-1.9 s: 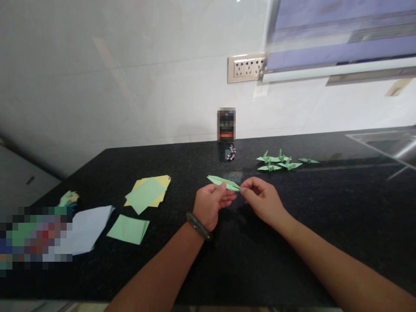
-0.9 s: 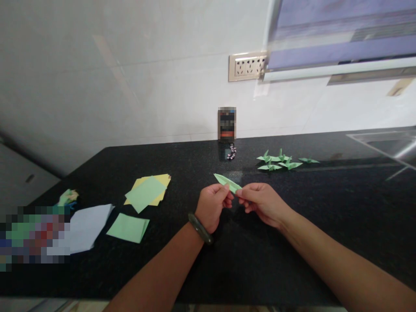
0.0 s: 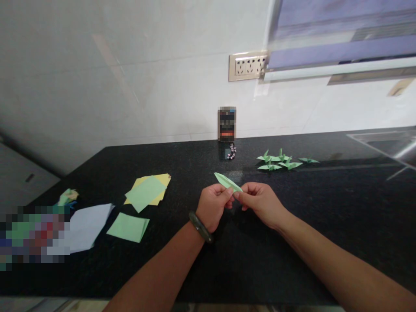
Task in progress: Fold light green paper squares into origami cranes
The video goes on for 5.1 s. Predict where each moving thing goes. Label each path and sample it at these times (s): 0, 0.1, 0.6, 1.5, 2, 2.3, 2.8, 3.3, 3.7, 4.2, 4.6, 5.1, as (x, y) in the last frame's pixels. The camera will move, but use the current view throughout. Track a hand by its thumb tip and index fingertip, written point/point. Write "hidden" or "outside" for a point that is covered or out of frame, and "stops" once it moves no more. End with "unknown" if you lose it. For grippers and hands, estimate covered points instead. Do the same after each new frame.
light green origami paper: (228, 182) (228, 182) (220, 177) (233, 183) (232, 183) (232, 186) (234, 189) stops
left hand: (235, 189)/(234, 198) (235, 189)/(234, 196) (224, 180)/(225, 185) (235, 187)/(240, 187) (238, 189)/(239, 190) (236, 189)/(238, 192) (241, 193)/(238, 197) (241, 194)/(242, 197) (244, 198)/(240, 198) (241, 196)/(245, 197) (242, 197)/(245, 200) (243, 194)/(239, 197)
right hand: (233, 194)/(241, 201) (232, 195)/(239, 200) (235, 192)/(240, 197) (237, 190)/(238, 188) (239, 191)/(237, 194) (236, 193)/(237, 190) (238, 189)/(237, 190) (238, 189)/(241, 194) (239, 190)/(241, 195) (241, 191)/(239, 193) (241, 190)/(242, 195) (238, 191)/(241, 193)

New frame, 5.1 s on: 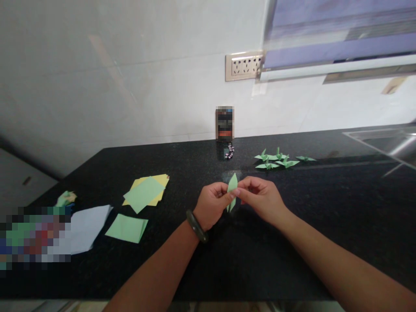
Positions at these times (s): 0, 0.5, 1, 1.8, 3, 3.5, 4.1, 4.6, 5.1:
light green origami paper: (232, 191) (234, 192) (241, 203) (226, 187) (226, 187) (226, 186) (234, 190) (234, 184) (233, 184)
left hand: (240, 192)/(236, 196) (242, 197)/(239, 200) (248, 205)/(247, 208) (230, 186)/(228, 197) (228, 185)/(227, 196) (230, 185)/(227, 198) (243, 194)/(241, 194) (235, 191)/(239, 186) (234, 192)/(238, 184)
right hand: (234, 190)/(238, 192) (234, 193)/(237, 194) (237, 182)/(246, 198) (229, 195)/(237, 207) (227, 203)/(235, 210) (227, 196)/(237, 205) (236, 186)/(237, 188) (237, 186)/(239, 184) (237, 187)/(239, 183)

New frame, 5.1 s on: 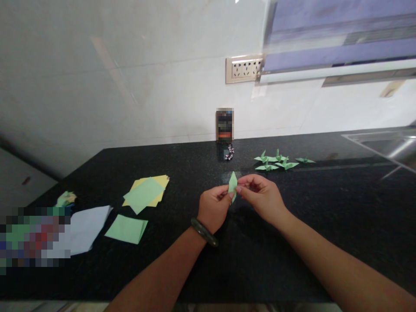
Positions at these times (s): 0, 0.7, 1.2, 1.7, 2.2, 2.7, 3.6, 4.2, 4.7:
left hand: (234, 193)/(238, 186) (238, 195)/(238, 194) (238, 193)/(237, 191) (239, 195)/(239, 195) (236, 190)/(237, 193) (227, 184)/(234, 192) (234, 189)/(234, 199) (233, 190)/(235, 201) (237, 192)/(238, 187)
right hand: (237, 189)/(239, 185) (236, 191)/(237, 189) (239, 193)/(238, 193) (240, 189)/(235, 190) (237, 198)/(225, 190) (237, 201)/(226, 193) (237, 186)/(238, 195) (236, 189)/(240, 198) (238, 188)/(235, 194)

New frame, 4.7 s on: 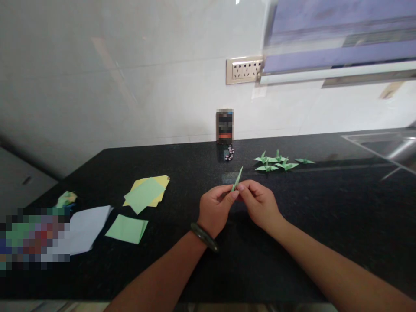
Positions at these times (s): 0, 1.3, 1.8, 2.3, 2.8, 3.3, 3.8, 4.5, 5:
light green origami paper: (237, 182) (237, 202) (238, 201) (236, 198) (234, 198) (233, 198) (235, 193) stops
left hand: (237, 192)/(238, 187) (238, 195)/(235, 193) (238, 189)/(238, 195) (237, 190)/(237, 192) (235, 190)/(234, 198) (235, 189)/(236, 196) (242, 195)/(240, 201) (231, 185)/(238, 200) (231, 184)/(234, 200)
right hand: (239, 188)/(235, 194) (238, 193)/(239, 194) (240, 192)/(237, 195) (236, 190)/(239, 195) (236, 189)/(239, 195) (237, 190)/(240, 197) (237, 187)/(244, 196) (238, 189)/(231, 181) (237, 190)/(231, 184)

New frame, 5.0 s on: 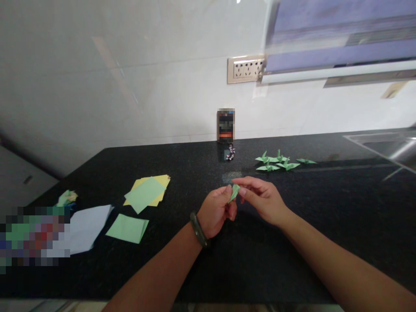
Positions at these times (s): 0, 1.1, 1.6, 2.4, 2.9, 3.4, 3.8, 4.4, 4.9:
light green origami paper: (234, 192) (237, 189) (237, 190) (236, 191) (237, 192) (234, 197) (237, 201) (233, 196) (228, 192)
left hand: (232, 184)/(236, 200) (235, 191)/(234, 190) (235, 191)/(236, 187) (233, 189)/(236, 193) (234, 190)/(236, 191) (232, 190)/(231, 194) (237, 190)/(235, 197) (234, 189)/(233, 195) (228, 183)/(225, 191)
right hand: (239, 190)/(232, 183) (242, 192)/(238, 182) (242, 192)/(239, 182) (240, 192)/(240, 180) (241, 190)/(239, 195) (234, 193)/(236, 199) (236, 194)/(244, 204) (231, 201)/(237, 208) (237, 187)/(233, 193)

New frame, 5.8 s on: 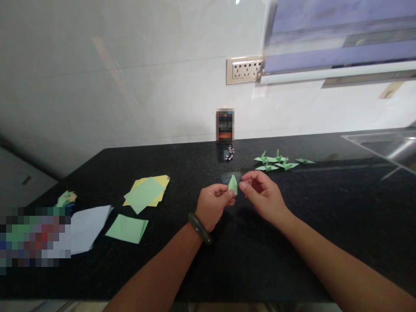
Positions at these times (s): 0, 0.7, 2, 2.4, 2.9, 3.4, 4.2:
left hand: (237, 191)/(236, 191) (238, 196)/(236, 197) (234, 189)/(234, 197) (231, 189)/(233, 199) (231, 185)/(233, 200) (233, 187)/(235, 187) (238, 195)/(239, 189)
right hand: (240, 185)/(241, 181) (237, 193)/(237, 194) (239, 189)/(236, 189) (236, 191)/(237, 196) (235, 190)/(240, 197) (239, 188)/(240, 193) (236, 189)/(238, 191)

